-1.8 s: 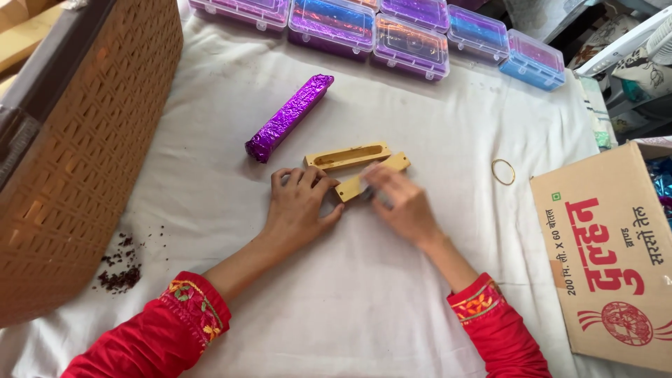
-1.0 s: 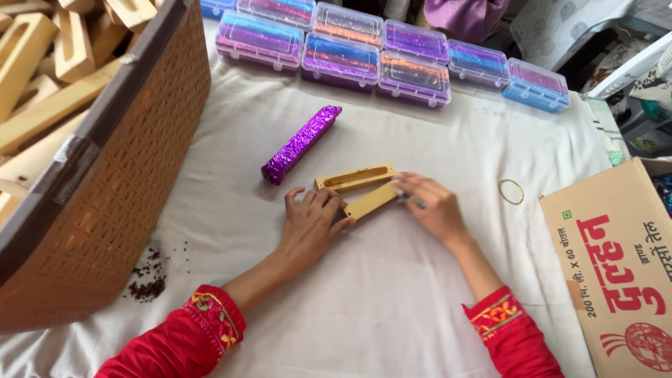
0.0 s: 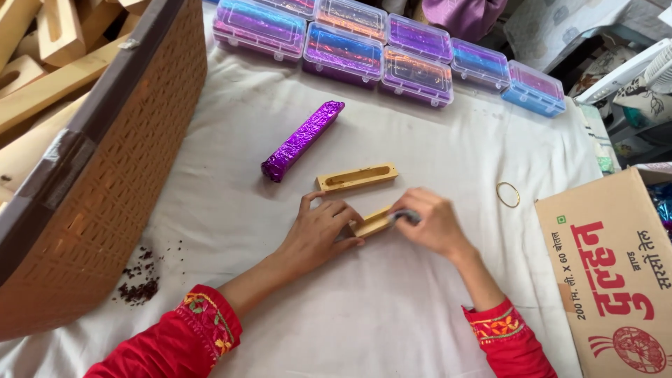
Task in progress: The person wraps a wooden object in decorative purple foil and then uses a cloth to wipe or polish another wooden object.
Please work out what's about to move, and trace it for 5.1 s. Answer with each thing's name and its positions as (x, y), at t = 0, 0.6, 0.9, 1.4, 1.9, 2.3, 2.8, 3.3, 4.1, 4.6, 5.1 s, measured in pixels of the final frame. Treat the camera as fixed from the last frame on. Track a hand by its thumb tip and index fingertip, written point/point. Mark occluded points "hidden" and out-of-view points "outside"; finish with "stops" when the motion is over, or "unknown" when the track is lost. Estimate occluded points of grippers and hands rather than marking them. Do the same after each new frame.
grooved wooden block: (384, 218) (380, 208) (378, 208) (377, 209) (376, 209) (371, 206) (410, 173) (441, 166) stops
grooved wooden block: (357, 177) (357, 177) (357, 177) (357, 177) (357, 177) (357, 177) (354, 184) (383, 207) (381, 207) (382, 204) (377, 202)
patterned wiping cloth: (403, 215) (382, 211) (403, 196) (399, 196) (391, 199) (383, 211) (427, 190) (420, 190) (418, 198) (417, 200) (400, 199)
left hand: (362, 244)/(358, 221) (354, 237)/(356, 191) (356, 237)/(353, 188) (356, 237)/(354, 189) (356, 236)/(354, 188) (346, 221)/(349, 186) (332, 207)/(327, 173) (353, 229)/(351, 192) (350, 218)/(342, 198) (353, 216)/(343, 192) (351, 211)/(336, 197)
right hand: (400, 215)/(397, 212) (380, 218)/(377, 208) (406, 202)/(397, 190) (404, 203)/(398, 180) (398, 206)/(387, 181) (387, 223)/(376, 190) (425, 194)/(421, 175) (416, 193)/(418, 176) (409, 202)/(420, 189) (424, 197)/(439, 185) (405, 201)/(401, 188)

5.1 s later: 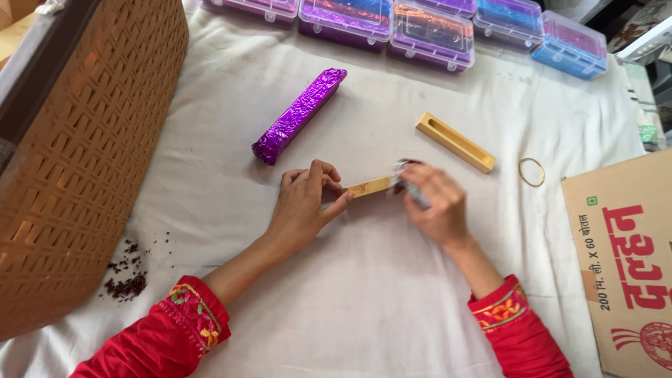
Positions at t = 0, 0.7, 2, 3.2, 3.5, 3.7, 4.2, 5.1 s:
patterned wiping cloth: (406, 182) (361, 213) (399, 184) (373, 191) (399, 178) (362, 192) (365, 196) (376, 184)
left hand: (350, 196)/(333, 180) (353, 220)/(349, 188) (358, 217)/(352, 185) (349, 209)/(351, 185) (352, 213)/(351, 172) (350, 215)/(349, 169) (350, 213)/(348, 171) (354, 208)/(342, 188)
right hand: (413, 184)/(407, 170) (371, 215)/(358, 202) (406, 180)/(401, 171) (388, 201)/(377, 188) (408, 186)/(403, 176) (363, 215)/(355, 201) (379, 216)/(374, 210) (388, 203)/(385, 194)

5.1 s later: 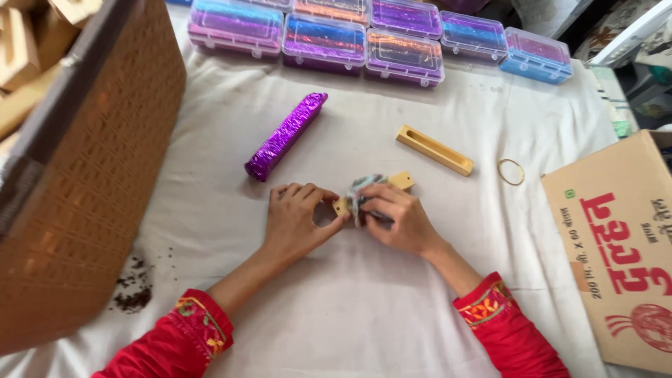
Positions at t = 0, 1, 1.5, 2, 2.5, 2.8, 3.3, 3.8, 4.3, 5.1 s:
grooved wooden block: (435, 150) (435, 150) (435, 150) (435, 150) (435, 150) (435, 150) (435, 150) (435, 150) (435, 150) (399, 189)
grooved wooden block: (373, 195) (374, 194) (371, 199) (363, 207) (376, 195) (372, 199) (374, 203) (377, 204) (384, 211) (384, 211)
patterned wiping cloth: (364, 194) (395, 180) (395, 185) (382, 191) (361, 201) (352, 210) (343, 206) (431, 194) (548, 184) (548, 184)
left hand: (346, 218)/(333, 200) (339, 215)/(333, 189) (332, 219)/(350, 205) (346, 230)/(343, 191) (344, 226)/(341, 190) (348, 226)/(342, 196) (343, 223)/(335, 177) (345, 225)/(332, 177) (345, 221)/(333, 180) (368, 206)/(386, 176)
right hand: (377, 211)/(374, 203) (393, 197)/(393, 187) (398, 190)/(397, 185) (389, 207)/(385, 194) (370, 216)/(363, 204) (364, 227)/(355, 211) (364, 215)/(355, 201) (433, 193)/(429, 177) (472, 159)/(495, 134) (420, 173)/(403, 178)

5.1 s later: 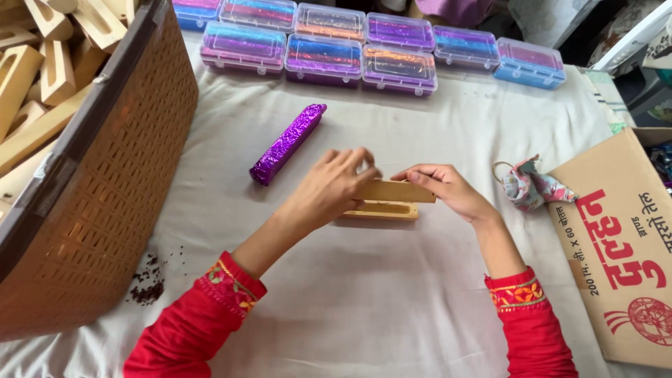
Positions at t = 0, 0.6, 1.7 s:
grooved wooden block: (393, 191) (377, 202) (376, 205)
left hand: (361, 205)/(377, 176) (354, 219)/(365, 193) (327, 214)/(351, 185)
right hand: (410, 174)/(396, 179) (386, 215)/(387, 193) (389, 220)/(391, 194)

